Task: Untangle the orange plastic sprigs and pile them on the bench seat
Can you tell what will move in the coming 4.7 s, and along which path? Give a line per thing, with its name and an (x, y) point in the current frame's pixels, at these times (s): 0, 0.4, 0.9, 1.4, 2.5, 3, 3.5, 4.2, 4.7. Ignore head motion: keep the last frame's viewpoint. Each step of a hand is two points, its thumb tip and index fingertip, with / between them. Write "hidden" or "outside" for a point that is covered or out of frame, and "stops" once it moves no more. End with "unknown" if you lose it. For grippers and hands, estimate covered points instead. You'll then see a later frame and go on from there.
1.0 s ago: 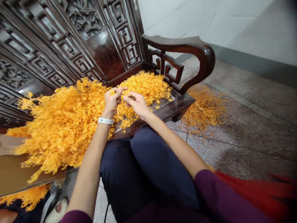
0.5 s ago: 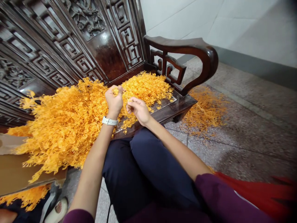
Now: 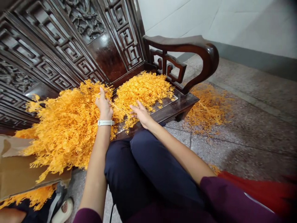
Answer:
left hand: (101, 86)/(105, 93) (119, 87)/(121, 93) (130, 95)/(130, 99) (117, 91)/(113, 94) (128, 104)/(130, 100) (124, 103)/(128, 104) (124, 99)/(124, 101) (110, 97)/(114, 97) (110, 97)/(114, 98)
right hand: (129, 105)/(132, 99) (132, 103)/(130, 102) (129, 103)/(130, 105) (129, 106)/(132, 109) (126, 104)/(128, 101) (130, 103)/(133, 106) (131, 107)/(131, 111) (135, 107)/(136, 105) (130, 105)/(133, 104)

